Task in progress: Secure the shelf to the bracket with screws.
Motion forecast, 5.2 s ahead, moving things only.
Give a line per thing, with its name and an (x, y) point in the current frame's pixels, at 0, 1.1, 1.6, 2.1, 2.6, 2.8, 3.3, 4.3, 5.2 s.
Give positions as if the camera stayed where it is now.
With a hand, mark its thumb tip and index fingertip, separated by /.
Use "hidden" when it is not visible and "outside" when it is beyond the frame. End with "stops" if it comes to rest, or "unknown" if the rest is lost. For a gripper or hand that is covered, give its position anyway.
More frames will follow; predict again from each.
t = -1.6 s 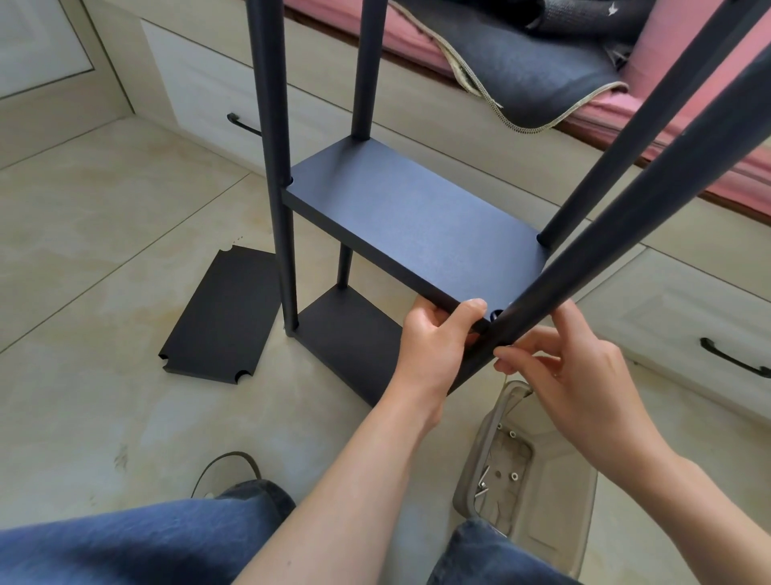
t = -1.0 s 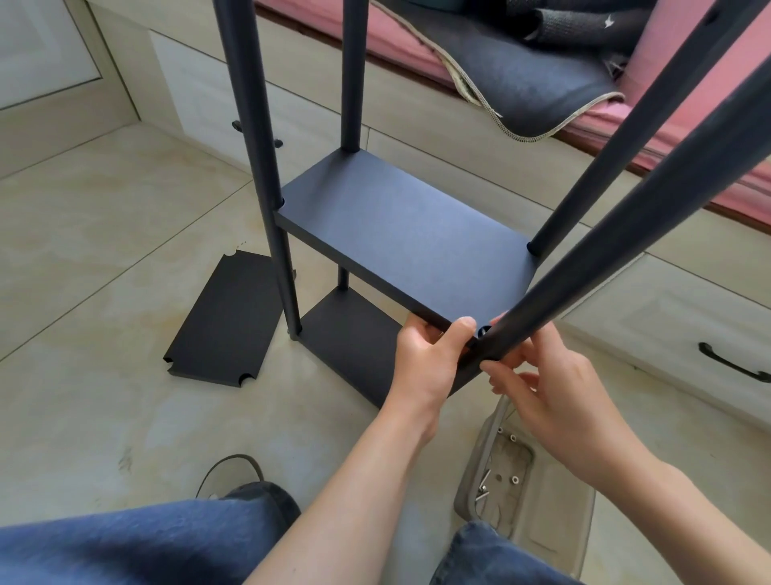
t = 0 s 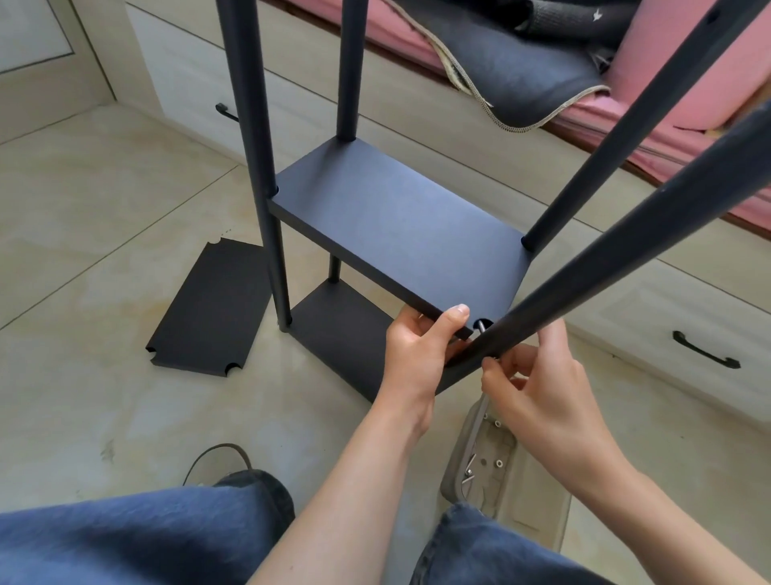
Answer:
black metal shelf rack: (400, 232) (401, 231) (403, 233) (404, 232) (405, 235) (407, 235) (407, 234) (410, 240) (419, 229)
left hand: (469, 311)/(463, 302) (463, 306)/(463, 303) (464, 313)/(463, 306) (468, 308)/(468, 301) (475, 317)/(471, 304) (476, 318)/(472, 308) (476, 312)/(475, 303) (498, 332)/(475, 307) (533, 331)/(482, 295)
right hand: (485, 360)/(502, 330) (489, 362)/(497, 337) (491, 360)/(496, 339) (491, 357)/(499, 333) (490, 363)/(509, 371) (492, 363)/(506, 374) (495, 366)/(513, 365) (496, 365)/(509, 365) (506, 349)/(522, 347)

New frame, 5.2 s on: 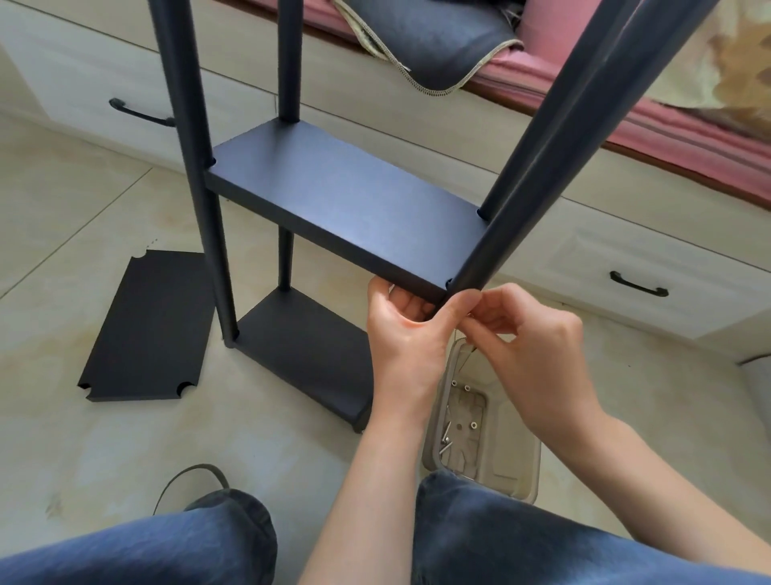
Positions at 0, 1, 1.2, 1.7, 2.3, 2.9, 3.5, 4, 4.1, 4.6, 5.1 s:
black metal shelf rack: (349, 207) (359, 183) (363, 187) (341, 186) (343, 187) (346, 189) (346, 189) (348, 191) (347, 192) stops
left hand: (477, 293)/(425, 265) (499, 254)/(455, 216) (496, 276)/(452, 220) (495, 266)/(440, 218) (497, 268)/(444, 220) (499, 270)/(448, 223) (501, 272)/(448, 224) (501, 274)/(451, 226) (500, 273)/(449, 224) stops
right hand: (454, 316)/(470, 311) (507, 249)/(514, 248) (490, 252)/(513, 258) (502, 246)/(511, 244) (513, 254)/(525, 249) (506, 248)/(525, 259) (505, 255)/(525, 261) (501, 252)/(520, 258) (509, 256)/(523, 257) (507, 259)/(526, 262) (495, 255)/(516, 259)

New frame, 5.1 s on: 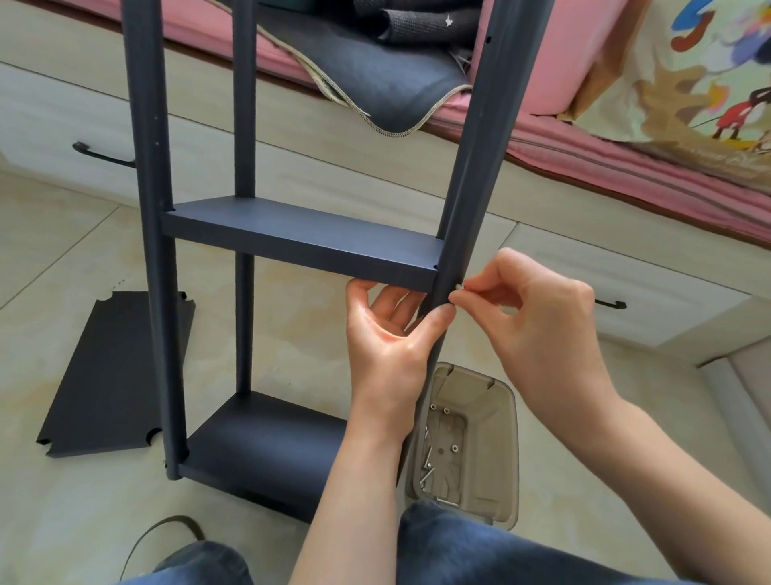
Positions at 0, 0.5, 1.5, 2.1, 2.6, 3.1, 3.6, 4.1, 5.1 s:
left hand: (454, 307)/(404, 265) (457, 308)/(407, 266) (462, 312)/(411, 268) (460, 314)/(410, 270) (459, 314)/(410, 272) (463, 318)/(415, 275) stops
right hand: (452, 293)/(471, 297) (459, 292)/(475, 307) (463, 289)/(481, 316) (465, 281)/(477, 316) (472, 284)/(478, 335) (468, 289)/(484, 321) (469, 285)/(483, 330) (470, 289)/(480, 324) (467, 292)/(480, 327)

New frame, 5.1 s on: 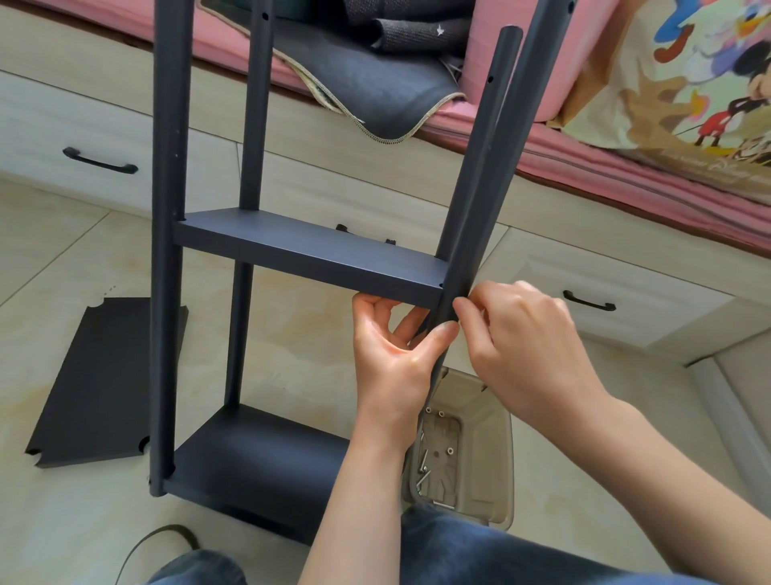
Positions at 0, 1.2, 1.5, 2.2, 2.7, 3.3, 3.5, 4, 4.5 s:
black metal shelf rack: (312, 253) (306, 253) (310, 255) (311, 263) (305, 258) (248, 243) (151, 240) (164, 327) (162, 328)
silver screw: hidden (455, 302) (453, 302) (449, 304) (445, 306) (270, 280) (125, 270) (56, 349) hidden
left hand: (458, 324)/(411, 281) (451, 324)/(408, 279) (452, 325)/(407, 284) (450, 334)/(406, 290) (436, 324)/(398, 280) (273, 311)/(265, 257) (133, 308)/(123, 255) (73, 374)/(77, 333) (88, 353)/(106, 346)
right hand: (462, 296)/(475, 330) (453, 299)/(464, 332) (459, 301)/(477, 344) (459, 300)/(478, 335) (451, 275)/(444, 364) (368, 236)/(345, 245) (261, 224)/(255, 225) (154, 240)/(180, 234) (148, 259)/(165, 250)

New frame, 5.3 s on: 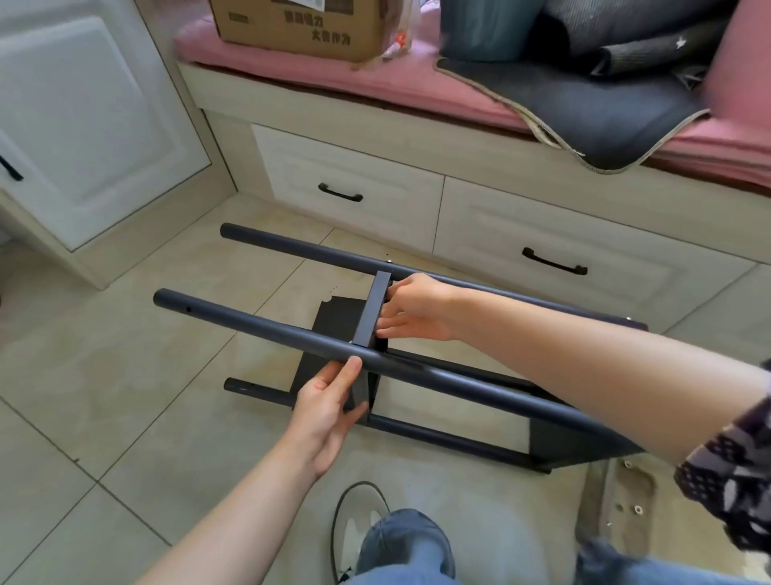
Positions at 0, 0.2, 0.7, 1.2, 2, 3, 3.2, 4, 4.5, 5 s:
black metal shelf rack: (385, 350) (390, 347) (394, 356) (395, 356) (405, 354) (398, 355) (396, 353) (387, 342) (376, 314) (375, 305)
small silver nut: hidden hidden hidden hidden hidden (626, 464) (668, 432) (474, 365) (377, 331) hidden
left hand: (357, 364)/(363, 352) (358, 361)/(359, 350) (351, 353)/(351, 352) (351, 352)/(354, 362) (360, 352)/(373, 364) (358, 351)/(362, 357) (359, 352)/(365, 357) (362, 350)/(360, 346) (362, 347)/(351, 331) (347, 334)/(343, 322)
right hand: (387, 316)/(377, 309) (399, 320)/(397, 315) (593, 380)/(580, 376) (651, 482)/(636, 481) (607, 484)/(599, 482) (629, 470)/(630, 468) (670, 441)/(672, 438) (461, 336)/(464, 339) (379, 330)/(375, 328) (352, 338)/(349, 337)

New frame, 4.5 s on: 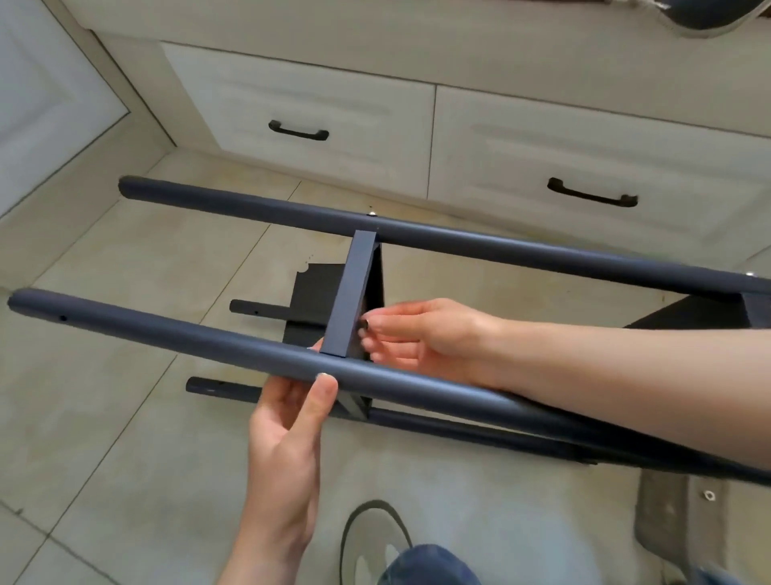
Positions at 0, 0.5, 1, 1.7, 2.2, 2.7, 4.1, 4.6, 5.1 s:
left hand: (337, 376)/(319, 344) (305, 365)/(305, 333) (309, 368)/(304, 333) (311, 370)/(306, 336) (312, 369)/(309, 338) (314, 373)/(311, 338) (313, 364)/(311, 333) stops
right hand: (364, 329)/(359, 327) (326, 348)/(320, 348) (321, 350)/(317, 353) (324, 345)/(332, 362) (328, 351)/(338, 361) (323, 351)/(338, 365) (329, 350)/(352, 367) stops

